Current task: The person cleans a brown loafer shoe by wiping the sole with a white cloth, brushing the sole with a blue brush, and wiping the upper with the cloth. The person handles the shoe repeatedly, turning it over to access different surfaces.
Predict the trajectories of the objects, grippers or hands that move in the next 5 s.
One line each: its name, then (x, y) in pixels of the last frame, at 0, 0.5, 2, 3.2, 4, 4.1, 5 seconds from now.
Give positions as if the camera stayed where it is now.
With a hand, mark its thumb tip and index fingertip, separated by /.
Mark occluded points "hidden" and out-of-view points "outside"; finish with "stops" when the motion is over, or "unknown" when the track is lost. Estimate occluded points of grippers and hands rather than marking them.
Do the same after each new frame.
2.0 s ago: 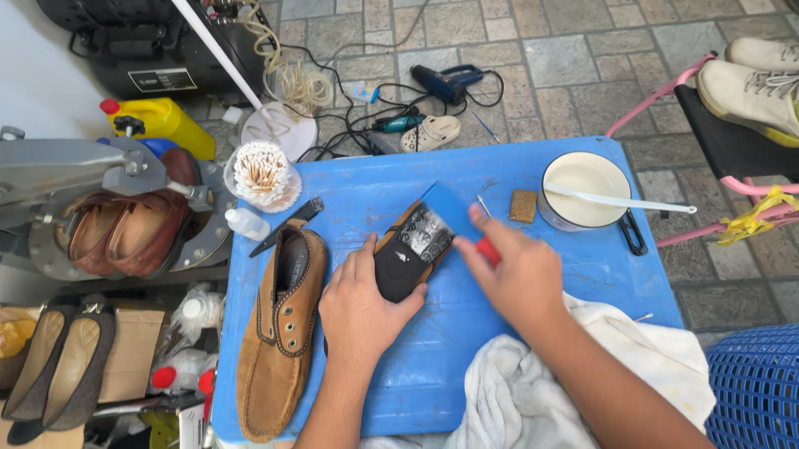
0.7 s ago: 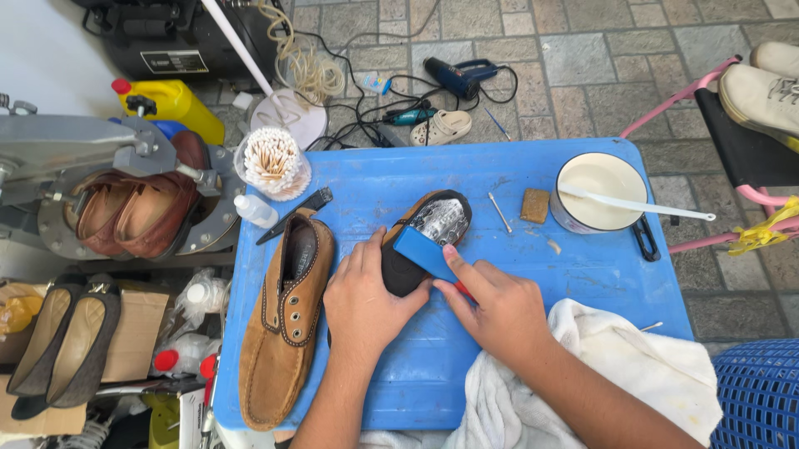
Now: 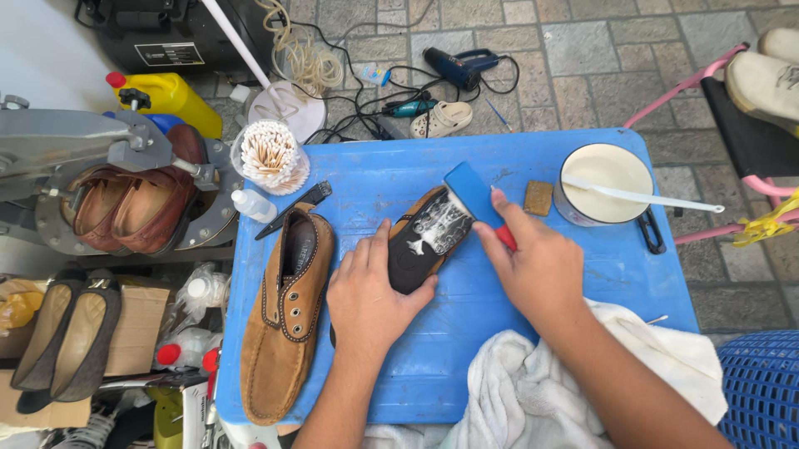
blue scrub brush with red handle: (481, 205) (458, 230) (484, 237) (430, 253) (465, 215) (439, 244) (456, 239)
right hand: (480, 233)/(497, 199) (461, 256)/(471, 218) (484, 263)/(499, 225) (436, 279)/(441, 246) (467, 244)/(476, 219) (449, 274)/(452, 243) (461, 266)/(472, 239)

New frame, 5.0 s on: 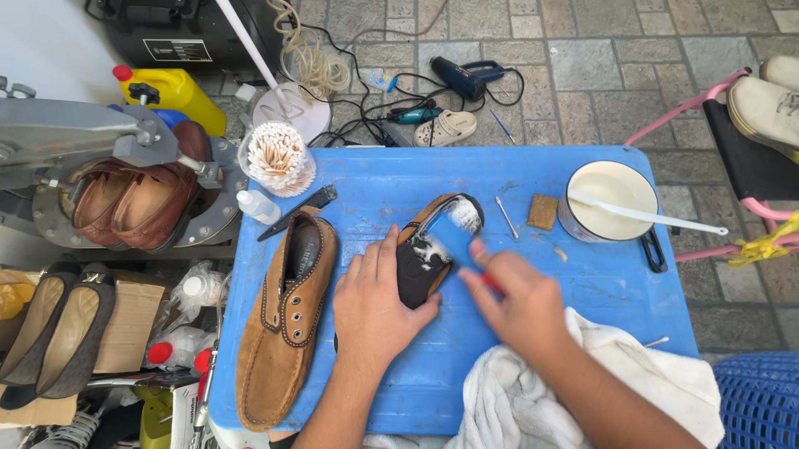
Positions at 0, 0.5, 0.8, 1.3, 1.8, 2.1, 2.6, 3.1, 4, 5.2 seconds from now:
brown suede loafer with black sole: (417, 268) (420, 265) (420, 255) (431, 246) (446, 249) (449, 253) (444, 254) (449, 255) (438, 246) (427, 269)
blue scrub brush with red handle: (461, 249) (485, 220) (518, 214) (519, 233) (528, 229) (531, 256) (528, 250) (523, 239) (535, 227) (476, 245)
left hand: (435, 300)/(389, 223) (433, 301)/(389, 228) (426, 295)/(389, 231) (419, 285)/(389, 259) (447, 296)/(423, 279) (449, 290)/(441, 249) (443, 293)/(430, 265) (445, 296)/(424, 264) (441, 283)/(418, 249) (448, 294)/(407, 220)
right hand: (464, 277)/(477, 250) (489, 249)/(498, 231) (536, 239)/(535, 221) (532, 266)/(534, 225) (548, 259)/(543, 226) (546, 281)/(537, 258) (546, 278)/(540, 251) (543, 262)/(534, 240) (532, 251)/(550, 224) (479, 276)/(485, 235)

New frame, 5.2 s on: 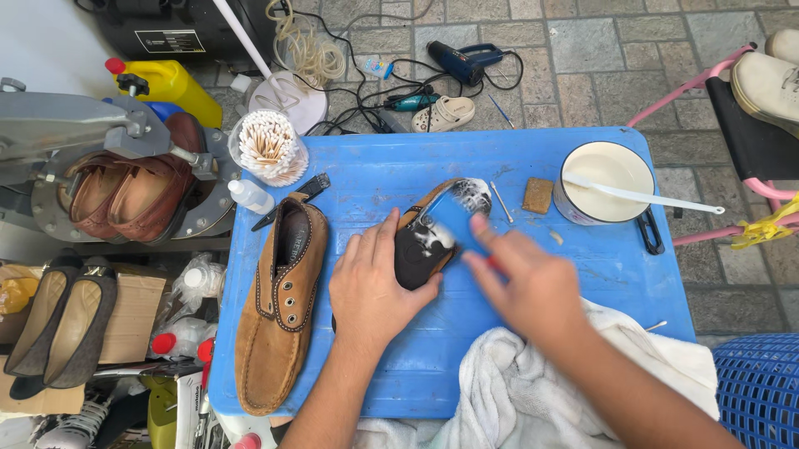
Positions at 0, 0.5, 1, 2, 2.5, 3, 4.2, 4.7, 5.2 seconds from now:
blue scrub brush with red handle: (464, 229) (484, 195) (447, 235) (449, 228) (486, 193) (456, 228) (448, 236) (491, 206) (478, 214)
right hand: (469, 261)/(473, 219) (480, 223)/(497, 186) (456, 264)/(458, 226) (456, 265)/(459, 223) (493, 225)/(501, 182) (466, 261)/(469, 220) (462, 274)/(464, 231) (494, 240)/(506, 198) (485, 252)/(491, 211)

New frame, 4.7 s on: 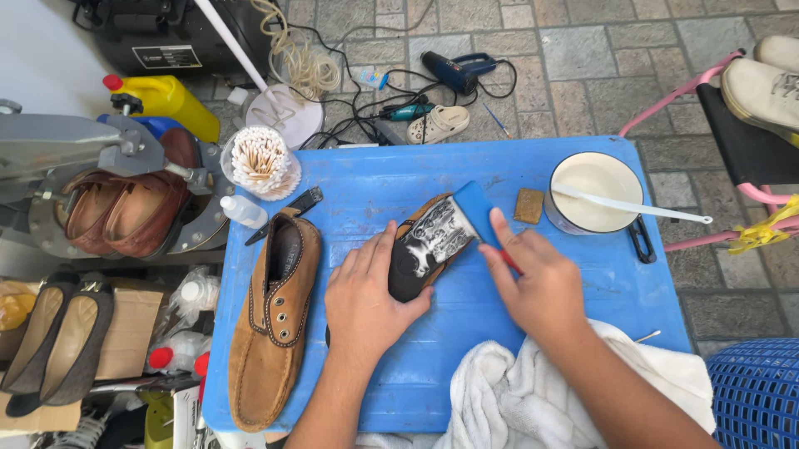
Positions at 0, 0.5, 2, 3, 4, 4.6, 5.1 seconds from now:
blue scrub brush with red handle: (481, 218) (468, 226) (449, 256) (474, 193) (477, 194) (447, 197) (438, 234)
left hand: (427, 296)/(389, 221) (428, 293)/(388, 219) (431, 292)/(394, 223) (435, 294)/(402, 226) (429, 286)/(401, 230) (439, 289)/(402, 230) (442, 290)/(402, 229)
right hand: (485, 251)/(495, 210) (475, 264)/(480, 223) (460, 293)/(461, 250) (478, 222)/(489, 184) (495, 196)/(486, 198) (454, 230)/(452, 188) (454, 273)/(451, 229)

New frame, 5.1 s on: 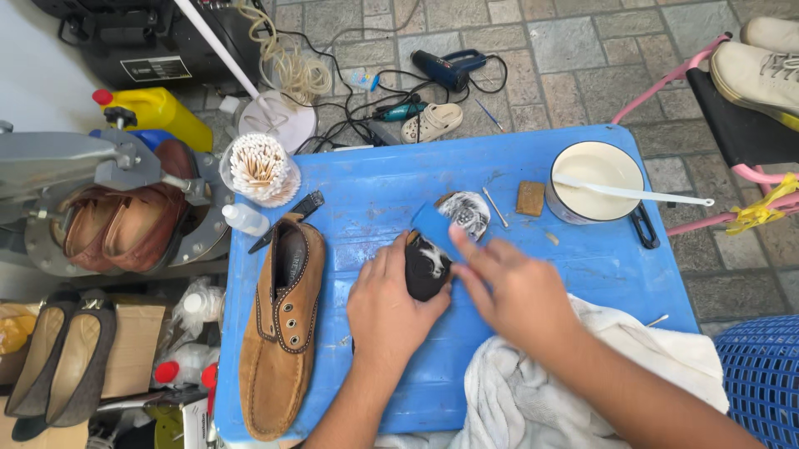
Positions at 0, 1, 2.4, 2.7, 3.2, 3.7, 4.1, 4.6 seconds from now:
blue scrub brush with red handle: (441, 233) (497, 223) (485, 216) (473, 217) (474, 223) (464, 239) (472, 235) (483, 198)
left hand: (447, 289)/(404, 231) (450, 295)/(402, 230) (462, 297)/(395, 229) (449, 292)/(397, 236) stops
right hand: (459, 272)/(454, 228) (504, 253)/(507, 213) (490, 248)/(497, 207) (478, 252)/(482, 207) (487, 265)/(482, 220) (483, 277)/(473, 234) (490, 267)/(484, 226) (490, 232)/(493, 194)

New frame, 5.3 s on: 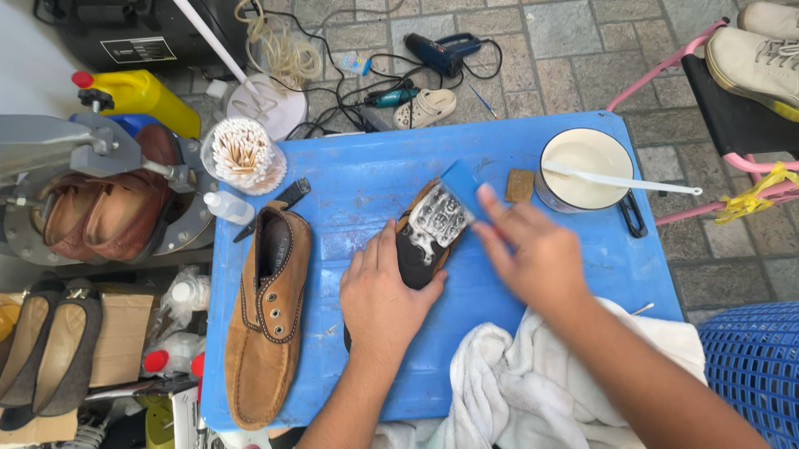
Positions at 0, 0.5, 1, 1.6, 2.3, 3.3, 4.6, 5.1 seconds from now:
brown suede loafer with black sole: (419, 251) (419, 251) (420, 252) (417, 250) (412, 253) (404, 261) (409, 252) (418, 245)
blue scrub brush with red handle: (469, 196) (472, 194) (458, 213) (467, 203) (485, 180) (433, 236) (428, 236) (477, 188)
left hand: (442, 277)/(389, 220) (443, 279)/(388, 221) (444, 279)/(390, 221) (441, 277)/(386, 220) (429, 278)/(389, 222) (421, 269)/(385, 226) (431, 267)/(382, 211) (436, 270)/(390, 211)
right hand: (478, 231)/(483, 191) (481, 225)/(485, 185) (469, 244)/(468, 205) (477, 234)/(476, 193) (513, 198)/(498, 181) (446, 269)/(443, 228) (447, 272)/(443, 233) (481, 221)/(491, 178)

